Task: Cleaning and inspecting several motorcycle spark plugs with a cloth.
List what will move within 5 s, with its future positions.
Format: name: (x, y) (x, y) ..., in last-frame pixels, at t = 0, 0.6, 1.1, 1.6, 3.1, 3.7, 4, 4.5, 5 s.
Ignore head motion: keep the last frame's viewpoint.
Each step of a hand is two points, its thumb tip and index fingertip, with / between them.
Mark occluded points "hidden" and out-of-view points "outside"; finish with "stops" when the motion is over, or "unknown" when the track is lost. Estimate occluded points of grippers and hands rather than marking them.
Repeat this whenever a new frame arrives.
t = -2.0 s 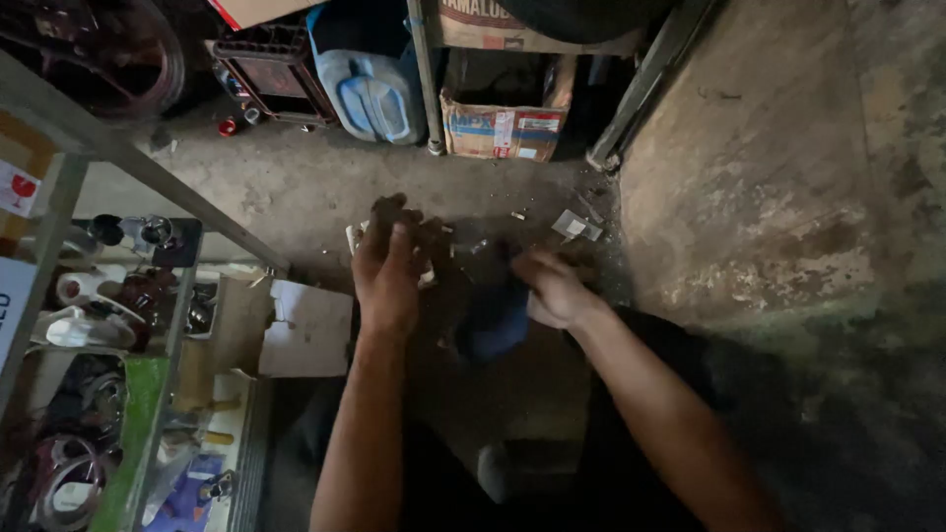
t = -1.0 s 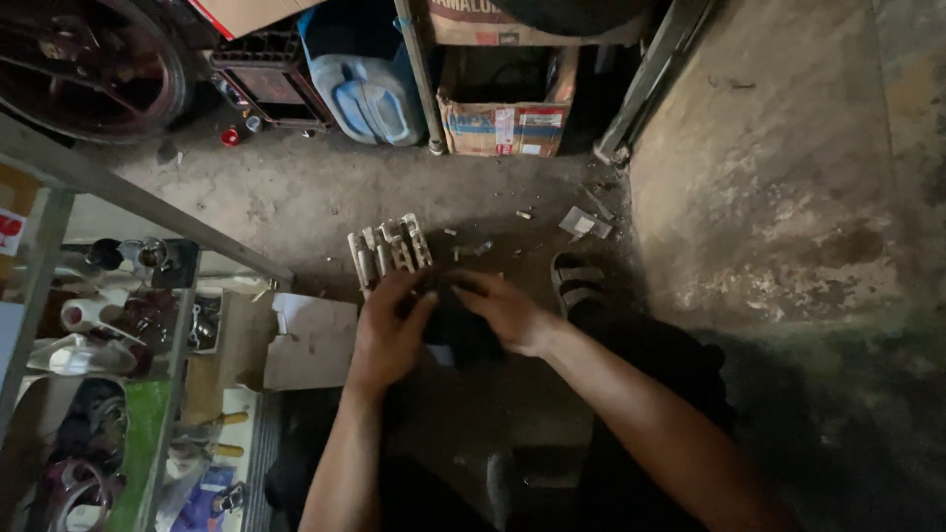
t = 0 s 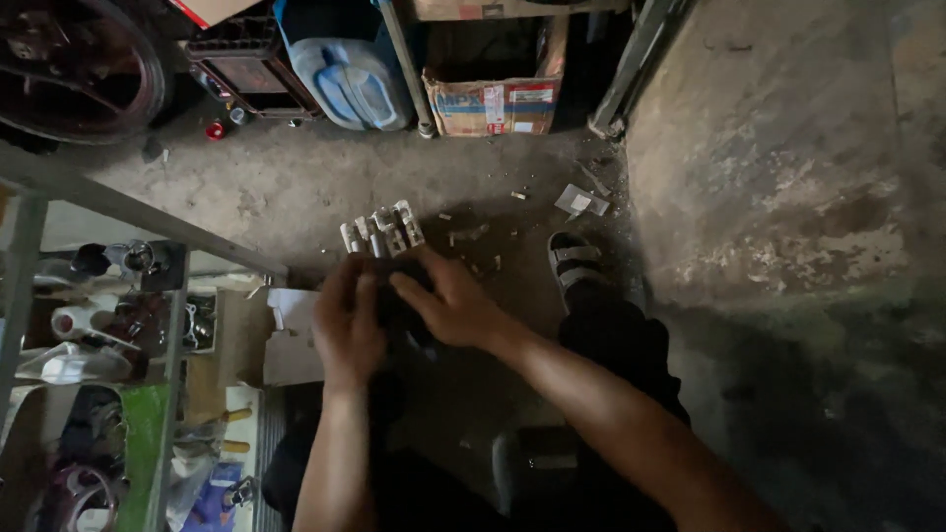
dark blue cloth: (404, 299) (437, 338) (433, 302) (442, 314) (464, 309) (466, 325) (464, 304) (461, 315) (463, 301)
cylindrical metal spark plug part: hidden hidden (415, 284) (420, 284) (418, 264) (424, 272) (427, 275) (431, 281) (434, 283)
left hand: (367, 278)/(378, 267) (382, 293)/(385, 275) (411, 295)/(407, 273) (429, 291)/(410, 274) (388, 259)/(394, 250) (452, 279)/(440, 254) (444, 275)/(422, 227) (443, 279)/(413, 247) (435, 271)/(420, 246)
right hand: (397, 282)/(394, 262) (410, 306)/(394, 303) (430, 322)/(424, 300) (436, 316)/(422, 279) (494, 231)/(458, 239) (478, 264)/(466, 253) (467, 260)/(457, 246) (465, 264)/(451, 250) (487, 245)/(467, 250)

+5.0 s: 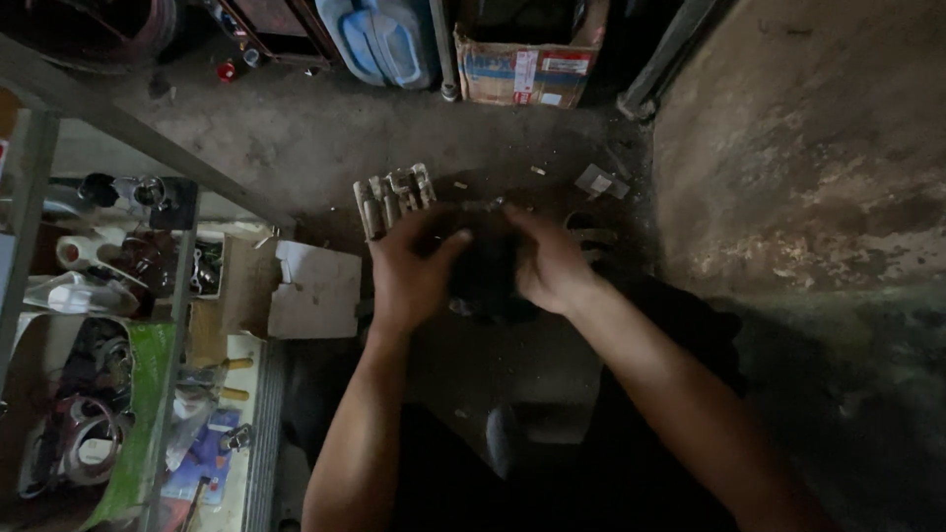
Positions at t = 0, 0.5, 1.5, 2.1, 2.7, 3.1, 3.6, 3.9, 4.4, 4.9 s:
dark blue cloth: (486, 269) (482, 298) (470, 285) (466, 285) (458, 264) (477, 245) (479, 246) (498, 195) (498, 224) (512, 220)
cylindrical metal spark plug part: (459, 247) (461, 249) (433, 231) (431, 225) (436, 225) (459, 229) (484, 172) (510, 138) (520, 144) (524, 150)
left hand: (464, 235)/(449, 207) (468, 254)/(468, 218) (458, 227)/(440, 217) (452, 228)/(435, 209) (409, 208)/(427, 201) (440, 216)/(444, 210) (433, 271)/(436, 256) (438, 297)/(441, 285) (425, 359)/(430, 349) (474, 338)/(477, 331)
right hand: (516, 213)/(495, 216) (491, 254)/(472, 256) (464, 253)/(455, 234) (453, 247)/(449, 236) (459, 239)/(460, 215) (499, 190)/(481, 192) (491, 186)/(479, 193) (522, 152)/(506, 151) (534, 158)/(517, 159) (536, 165)/(520, 164)

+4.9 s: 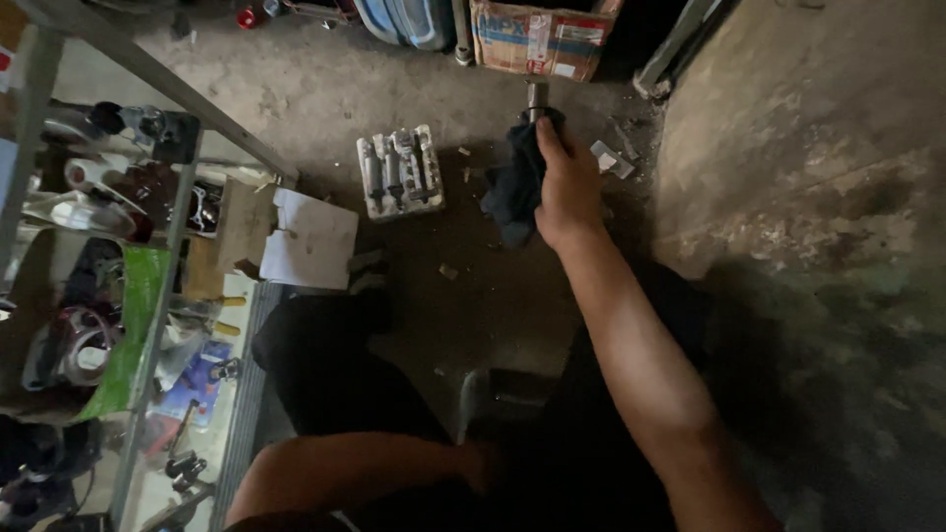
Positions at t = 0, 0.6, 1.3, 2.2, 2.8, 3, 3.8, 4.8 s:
dark blue cloth: (517, 180) (513, 197) (480, 207) (479, 231) (454, 208) (468, 218) (459, 214) (487, 190)
cylindrical metal spark plug part: (537, 106) (510, 130) (441, 180) (435, 185) (431, 188) (444, 165) (428, 167) hidden
left hand: (467, 299)/(472, 293) (485, 250)/(488, 250) (456, 195)/(447, 172) (454, 205)/(450, 178) (421, 170)/(422, 167) (442, 184)/(449, 159) (415, 170)/(439, 162) (459, 203)/(449, 189)
right hand: (548, 123)/(531, 122) (525, 147)/(514, 146) (496, 164)/(480, 175) (477, 193)/(465, 199) (445, 196)/(448, 180) (477, 178)/(471, 184) (470, 197)/(473, 187) (476, 166)/(486, 156)

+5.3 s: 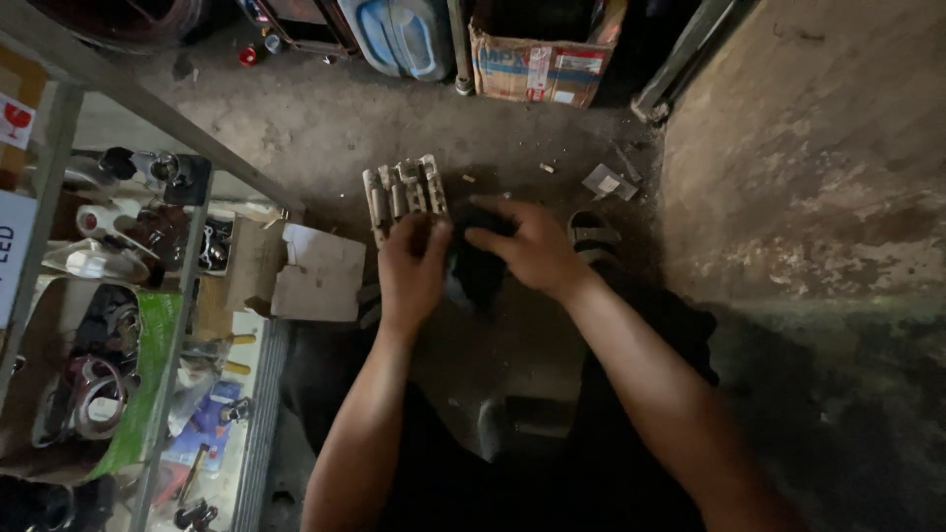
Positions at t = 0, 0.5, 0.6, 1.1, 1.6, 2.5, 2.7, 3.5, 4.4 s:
dark blue cloth: (477, 259) (471, 248) (469, 250) (479, 257) (498, 216) (497, 253) (496, 242) (479, 261) (472, 245)
left hand: (438, 219)/(436, 217) (438, 223)/(421, 194) (433, 217)/(415, 191) (435, 215)/(439, 202) (449, 224)/(440, 208) (478, 252)/(485, 231) (476, 245)/(475, 215) (448, 222)/(441, 196) (456, 226)/(457, 205)
right hand: (471, 238)/(467, 210) (470, 221)/(455, 209) (471, 221)/(455, 212) (476, 212)/(479, 196) (533, 191)/(524, 169) (496, 255)/(471, 224) (501, 228)/(494, 166) (484, 259)/(480, 242) (475, 241)/(459, 218)

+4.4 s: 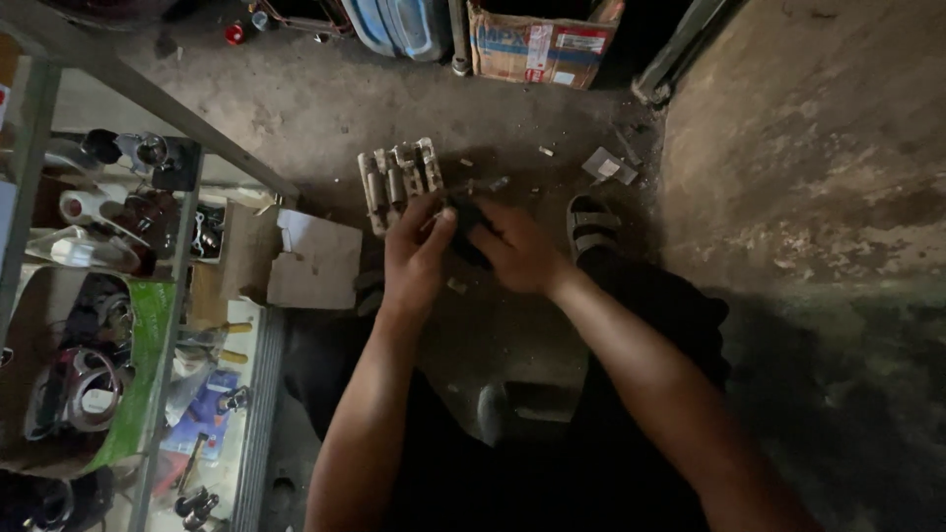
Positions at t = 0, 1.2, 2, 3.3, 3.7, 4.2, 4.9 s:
dark blue cloth: (467, 233) (463, 251) (467, 245) (467, 225) (474, 258) (467, 247) (460, 231)
cylindrical metal spark plug part: hidden (432, 211) hidden (435, 194) (442, 201) (418, 194) (437, 207)
left hand: (450, 214)/(451, 192) (403, 190)/(425, 191) (427, 205)/(427, 172) (433, 209)/(410, 172) (428, 203)/(409, 176) (427, 205)/(414, 181) (432, 212)/(425, 199)
right hand: (470, 229)/(453, 206) (475, 217)/(458, 197) (473, 222)/(466, 195) (470, 223)/(468, 207) (480, 208)/(482, 192) (483, 224)/(491, 208) (473, 227)/(471, 211)

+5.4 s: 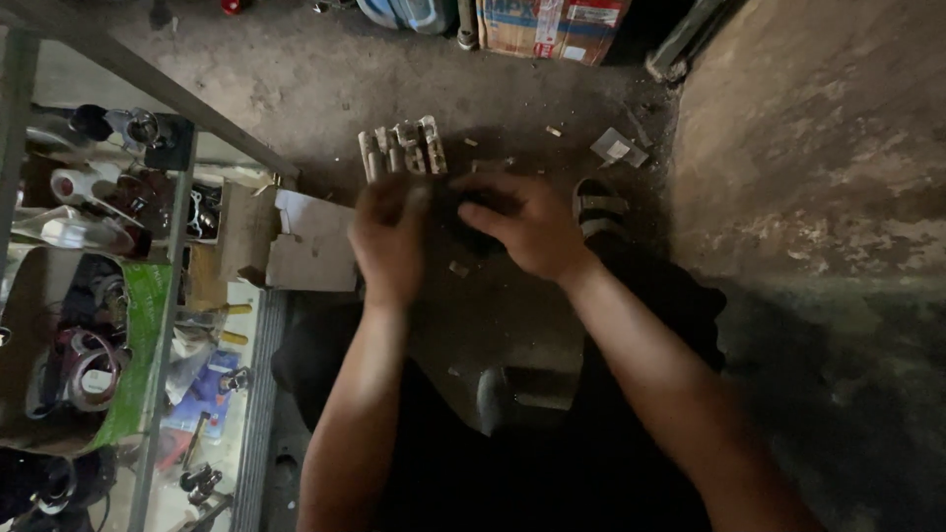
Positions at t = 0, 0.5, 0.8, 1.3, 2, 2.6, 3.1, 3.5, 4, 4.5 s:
dark blue cloth: (473, 222) (548, 188) (474, 210) (504, 212) (481, 220) (452, 238) (475, 241) (467, 243) (481, 224) (478, 246)
cylindrical metal spark plug part: (398, 185) (362, 180) (414, 185) (458, 208) (455, 198) (417, 196) (433, 215) (435, 225) (454, 233) (445, 232)
left hand: (428, 197)/(413, 177) (325, 183)/(344, 181) (409, 191)/(420, 175) (444, 228)/(442, 204) (445, 221)/(439, 198) (412, 207)/(397, 170) (443, 253)/(411, 188) (447, 254)/(414, 189) (471, 273)/(438, 205) (468, 275)/(429, 194)
right hand: (466, 215)/(456, 191) (588, 126)/(583, 103) (484, 191)/(478, 163) (510, 165)/(514, 151) (469, 196)/(478, 176) (442, 236)/(437, 203) (459, 243)/(455, 216) (457, 234)/(456, 215) (468, 208)/(468, 188) (471, 235)/(470, 219)

